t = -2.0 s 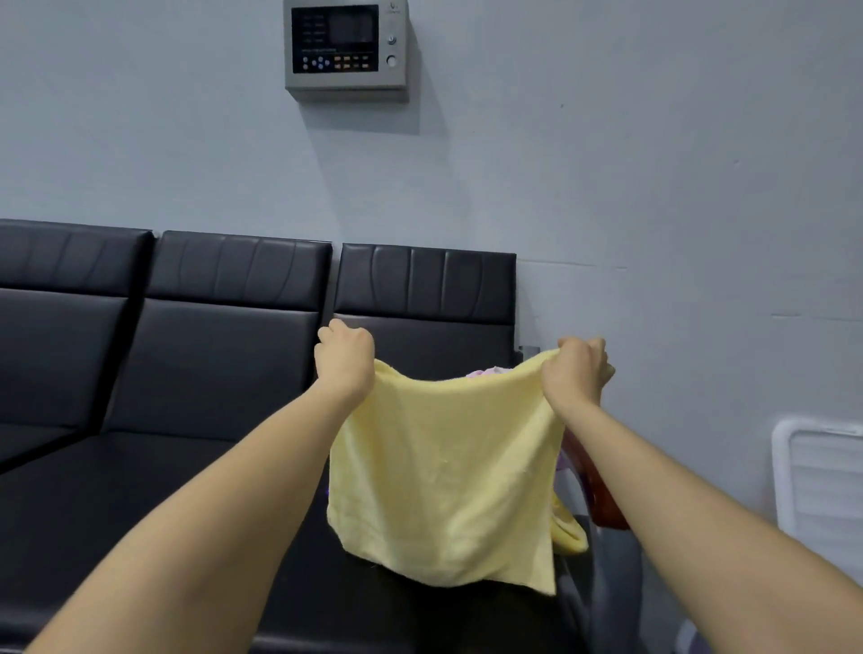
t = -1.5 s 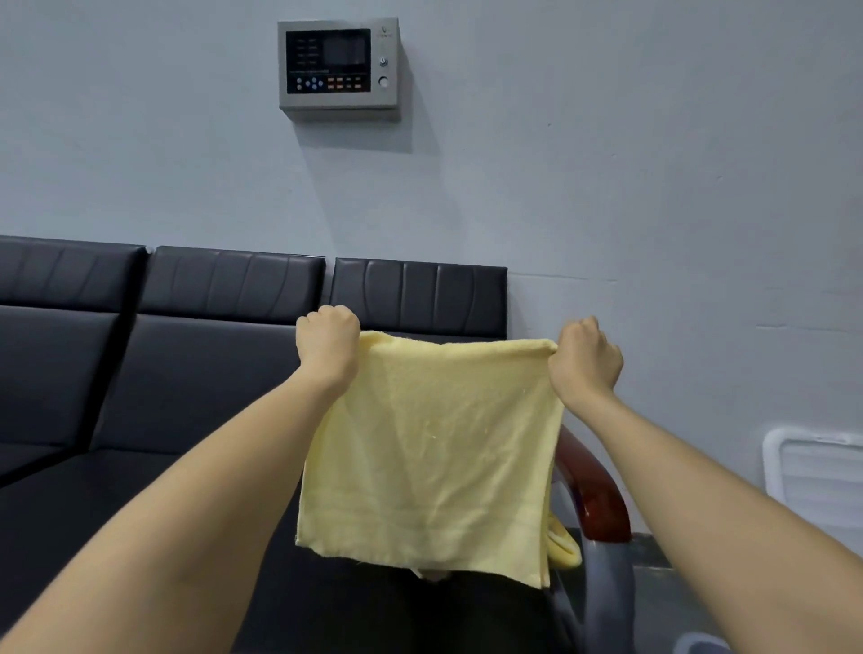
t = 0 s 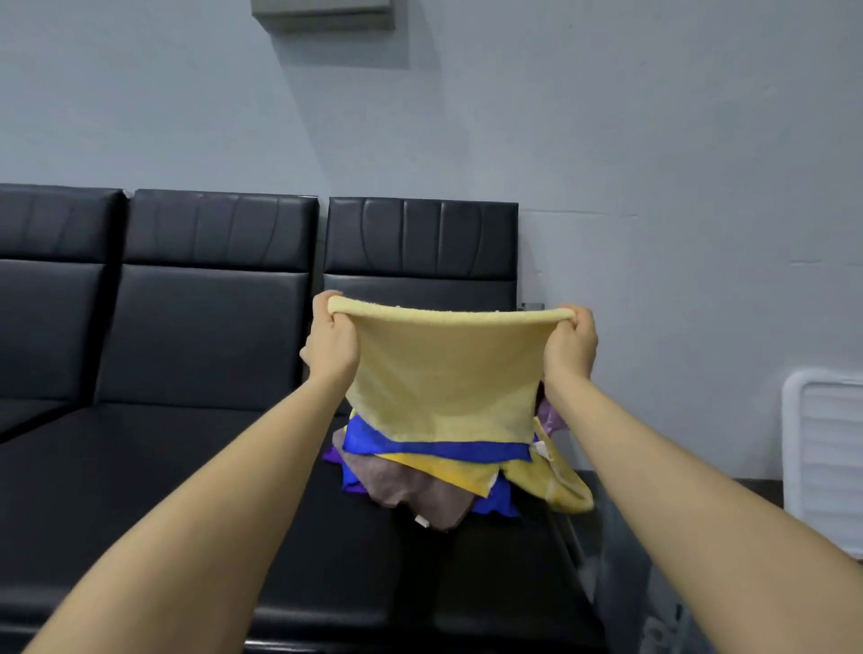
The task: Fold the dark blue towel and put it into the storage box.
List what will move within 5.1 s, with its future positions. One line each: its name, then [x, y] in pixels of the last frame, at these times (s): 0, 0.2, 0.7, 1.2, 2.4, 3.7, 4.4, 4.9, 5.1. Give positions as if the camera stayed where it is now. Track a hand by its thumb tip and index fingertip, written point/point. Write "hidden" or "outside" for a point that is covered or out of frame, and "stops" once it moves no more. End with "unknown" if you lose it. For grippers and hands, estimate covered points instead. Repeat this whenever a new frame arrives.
large light yellow towel: [445, 378] [446, 408] [440, 522] [431, 522] [456, 519] [489, 523] [542, 427] [824, 536] [862, 650]
left hand: [334, 313]/[343, 293] [320, 364]/[336, 363] [339, 447]/[330, 464] [320, 460]/[316, 469] [383, 458]/[377, 474] [449, 508]/[426, 495] [504, 400]/[490, 389] [779, 485]/[759, 484] [806, 581]/[793, 568]
right hand: [567, 329]/[552, 308] [567, 364]/[547, 358] [527, 440]/[535, 435] [527, 461]/[532, 458] [418, 523]/[413, 498] [517, 503]/[542, 499] [577, 403]/[605, 401] outside outside

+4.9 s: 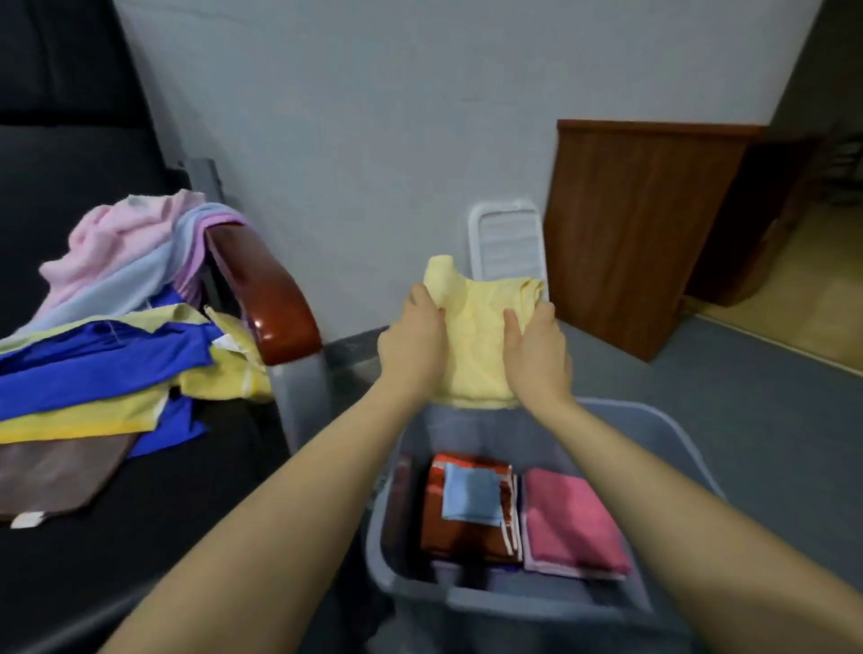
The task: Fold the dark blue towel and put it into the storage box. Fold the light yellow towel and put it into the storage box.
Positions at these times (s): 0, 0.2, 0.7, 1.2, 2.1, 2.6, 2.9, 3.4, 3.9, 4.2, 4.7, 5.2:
large light yellow towel: [476, 338] [511, 404] [480, 494] [479, 503] [455, 506] stops
dark blue towel: [94, 378] [94, 378] [94, 378] [94, 378] [94, 378] [94, 378] [94, 378] [55, 386] [60, 346] [25, 314] outside outside
left hand: [436, 308]/[425, 312] [470, 377]/[463, 371] [446, 473]/[440, 448] [457, 502]/[462, 482] [462, 406]/[459, 405] [334, 305]/[338, 306] [144, 321]/[135, 340] [90, 390]/[101, 368] outside/[6, 351] outside outside outside
right hand: [516, 309]/[529, 317] [544, 382]/[552, 381] [503, 496]/[504, 460] [507, 503]/[507, 470] [518, 412]/[517, 414] [401, 312]/[396, 324] [237, 305]/[230, 314] [169, 384]/[149, 355] [138, 289]/[122, 288] [94, 248]/[96, 256] [60, 165]/[72, 199] [103, 173]/[125, 193]

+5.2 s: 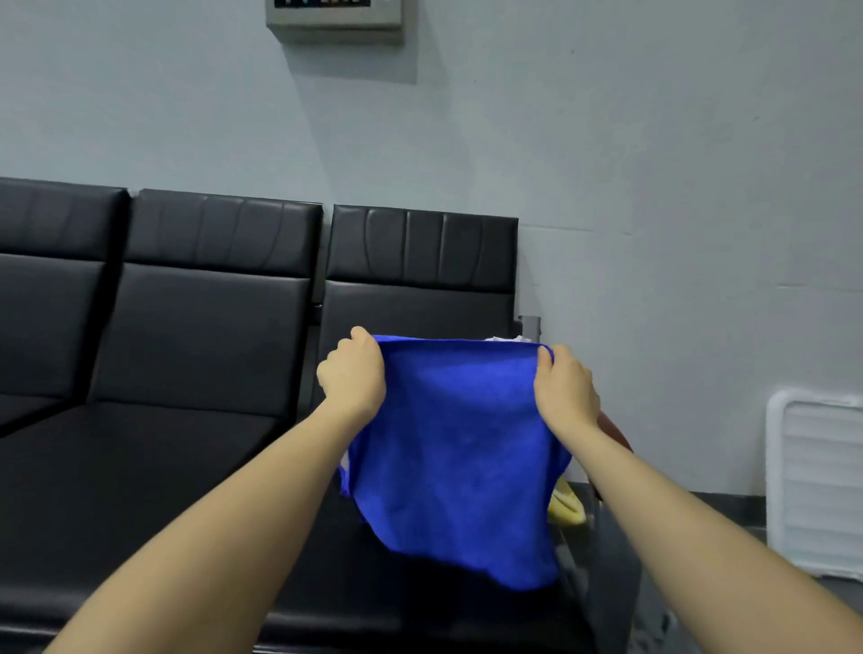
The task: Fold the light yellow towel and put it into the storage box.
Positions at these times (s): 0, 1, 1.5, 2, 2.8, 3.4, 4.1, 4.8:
dark blue towel: [458, 452] [453, 443] [456, 398] [447, 479] [436, 550] [423, 549] [430, 540] [458, 536]
left hand: [352, 363]/[357, 351] [347, 335]/[357, 325] [351, 310]/[365, 306] [343, 406]/[350, 430] [356, 472]/[344, 473] [343, 526]/[309, 514] [364, 470]/[357, 457] [469, 528]/[482, 496]
right hand: [549, 348]/[545, 355] [574, 375]/[548, 355] [574, 330]/[566, 322] [554, 412]/[550, 420] [523, 478]/[521, 468] [441, 523]/[435, 508] [401, 532]/[400, 507] [504, 552]/[508, 549]

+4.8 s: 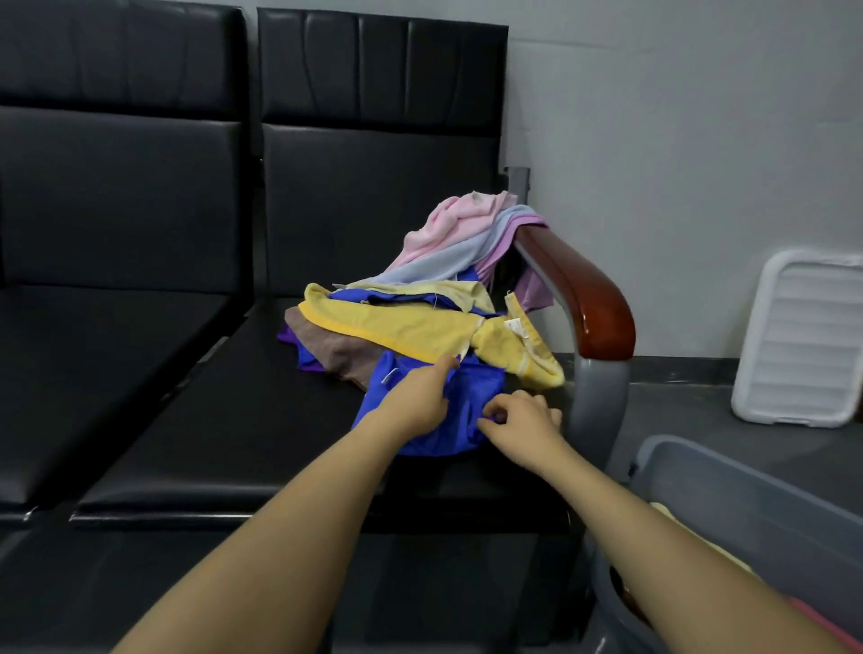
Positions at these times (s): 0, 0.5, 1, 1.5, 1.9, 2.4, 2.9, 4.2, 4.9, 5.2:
dark blue towel: [438, 405] [440, 405] [446, 409] [455, 411] [460, 411] [440, 410] [447, 410] [643, 315] outside outside
left hand: [438, 393]/[453, 361] [442, 401]/[453, 380] [439, 400]/[456, 382] [442, 356]/[454, 332] [444, 361]/[459, 364] [405, 372]/[406, 352] [407, 368]/[377, 370] [601, 265]/[569, 255] [857, 555]/[821, 541] [815, 617]/[784, 585]
right hand: [475, 415]/[480, 412] [447, 419]/[459, 422] [493, 399]/[490, 393] [496, 412]/[485, 399] [498, 390]/[505, 379] [474, 366]/[473, 369] [488, 367]/[506, 364] [688, 296]/[720, 303] outside outside

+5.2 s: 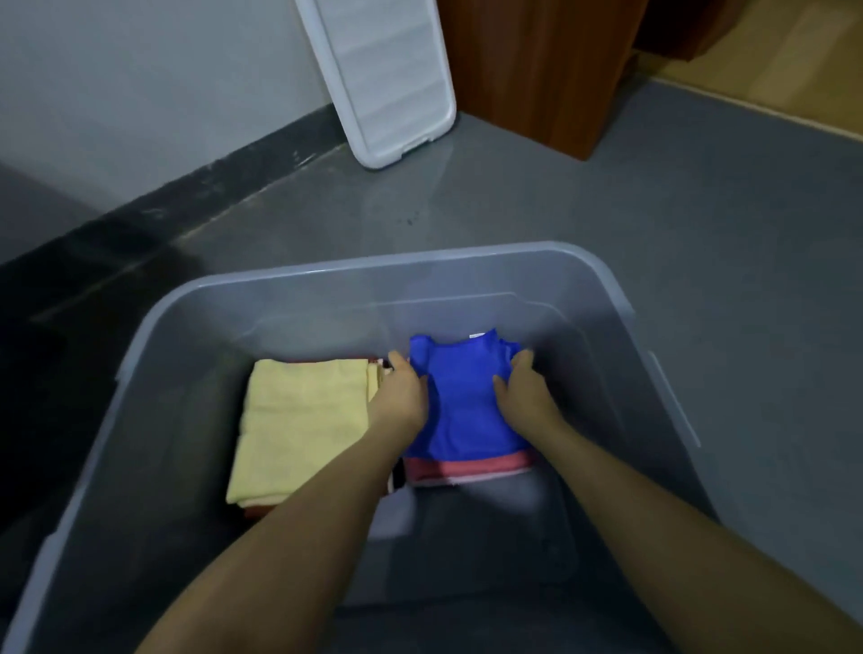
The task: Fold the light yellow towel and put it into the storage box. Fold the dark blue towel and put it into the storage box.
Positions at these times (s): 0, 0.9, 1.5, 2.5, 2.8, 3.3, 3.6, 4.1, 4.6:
dark blue towel: [462, 398] [471, 428] [471, 428] hidden hidden hidden hidden hidden hidden
left hand: [420, 377]/[397, 361] [395, 353]/[385, 333] unknown
right hand: [498, 382]/[515, 368] [498, 357]/[500, 343] outside outside outside unknown

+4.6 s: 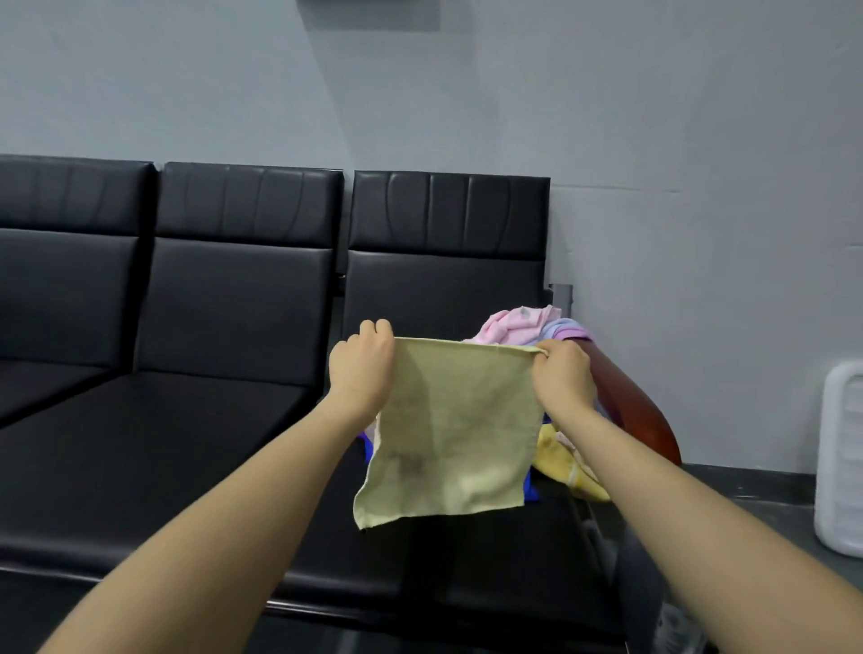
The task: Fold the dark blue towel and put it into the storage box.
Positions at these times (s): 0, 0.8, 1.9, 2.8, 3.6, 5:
small pale yellow towel: [452, 429] [461, 369] [453, 515] [443, 513] [489, 514] [483, 476]
left hand: [356, 392]/[379, 353] [378, 307]/[386, 313] [374, 476]/[372, 476] [379, 498]/[362, 491] [497, 464]/[485, 463] [453, 452]/[441, 449]
right hand: [547, 353]/[538, 359] [552, 323]/[537, 319] [526, 470]/[523, 481] [445, 513]/[437, 484] [524, 475]/[522, 495] [504, 453]/[520, 453]

